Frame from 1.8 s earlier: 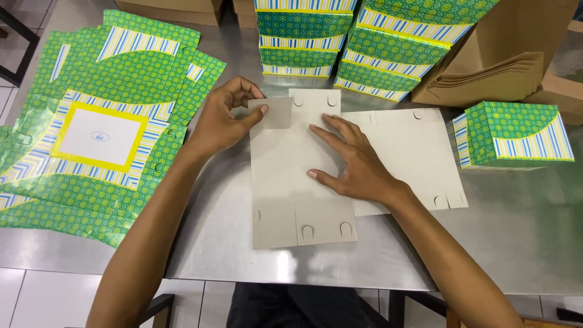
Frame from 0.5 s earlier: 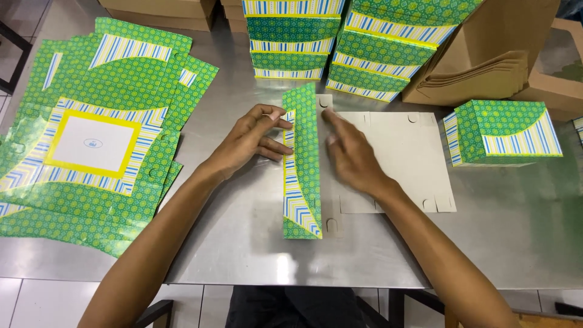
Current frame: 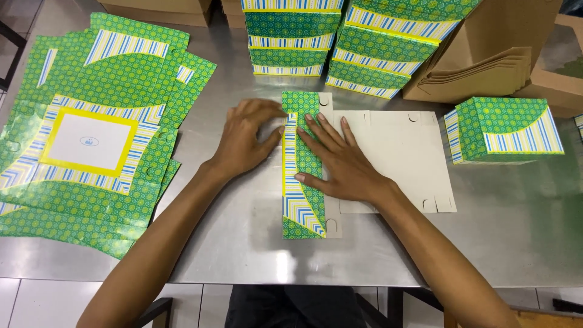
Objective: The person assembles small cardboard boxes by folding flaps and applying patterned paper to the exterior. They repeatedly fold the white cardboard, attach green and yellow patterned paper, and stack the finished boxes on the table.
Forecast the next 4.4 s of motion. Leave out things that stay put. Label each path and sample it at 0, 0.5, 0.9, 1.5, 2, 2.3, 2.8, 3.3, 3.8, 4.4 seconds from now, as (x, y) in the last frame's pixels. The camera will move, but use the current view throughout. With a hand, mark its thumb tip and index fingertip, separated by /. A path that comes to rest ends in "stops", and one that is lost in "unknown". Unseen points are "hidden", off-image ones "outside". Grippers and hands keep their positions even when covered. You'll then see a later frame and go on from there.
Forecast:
left hand: (279, 133)/(286, 118) (286, 157)/(285, 100) (293, 198)/(291, 103) (296, 189)/(297, 107) (285, 132)/(288, 104) (284, 131)/(286, 106) (291, 181)/(292, 108) (294, 196)/(290, 107) (281, 127)/(281, 102) (296, 180)/(282, 100)
right hand: (295, 179)/(297, 132) (297, 176)/(297, 131) (299, 174)/(297, 131) (298, 175)/(297, 133) (299, 174)/(297, 132) (298, 174)/(297, 132) (305, 161)/(297, 130) (305, 160)/(296, 130) (304, 159)/(297, 130) (335, 139)/(335, 131)

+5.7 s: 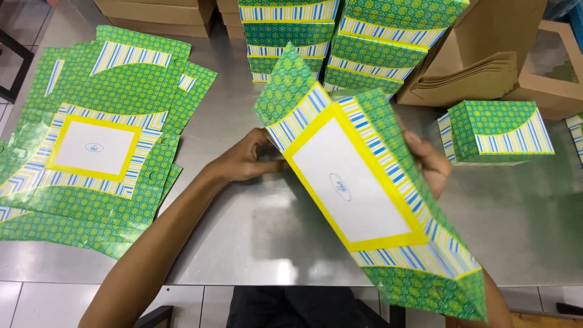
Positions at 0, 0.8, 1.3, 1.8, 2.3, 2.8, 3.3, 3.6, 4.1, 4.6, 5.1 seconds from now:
green patterned cardboard box blank with white inside: (364, 182) (276, 185) (283, 185) (271, 182) stops
left hand: (292, 168)/(305, 151) (236, 140)/(241, 123) (301, 186)/(306, 151) (308, 170)/(301, 120) (313, 191)/(312, 143) stops
right hand: (413, 128)/(390, 112) (357, 166)/(369, 175) (361, 154)/(378, 166) (333, 154)/(325, 146) (334, 144)/(334, 121) (336, 185)/(345, 113) (331, 221)/(335, 122) (331, 207)/(339, 117) (332, 157)/(345, 108) (335, 154)/(341, 114) (333, 208)/(339, 118)

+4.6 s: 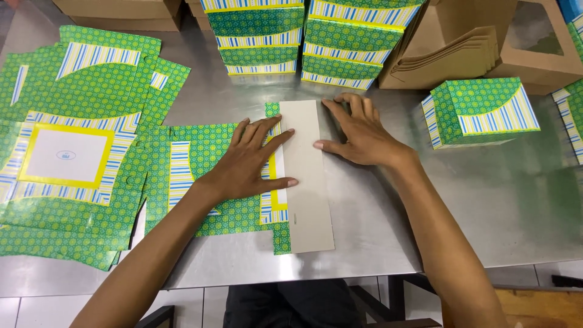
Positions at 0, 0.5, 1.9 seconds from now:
left hand: (296, 184)/(294, 135) (296, 183)/(295, 135) (292, 159)/(280, 122)
right hand: (318, 144)/(322, 103) (318, 200)/(320, 107) (317, 198)/(321, 102)

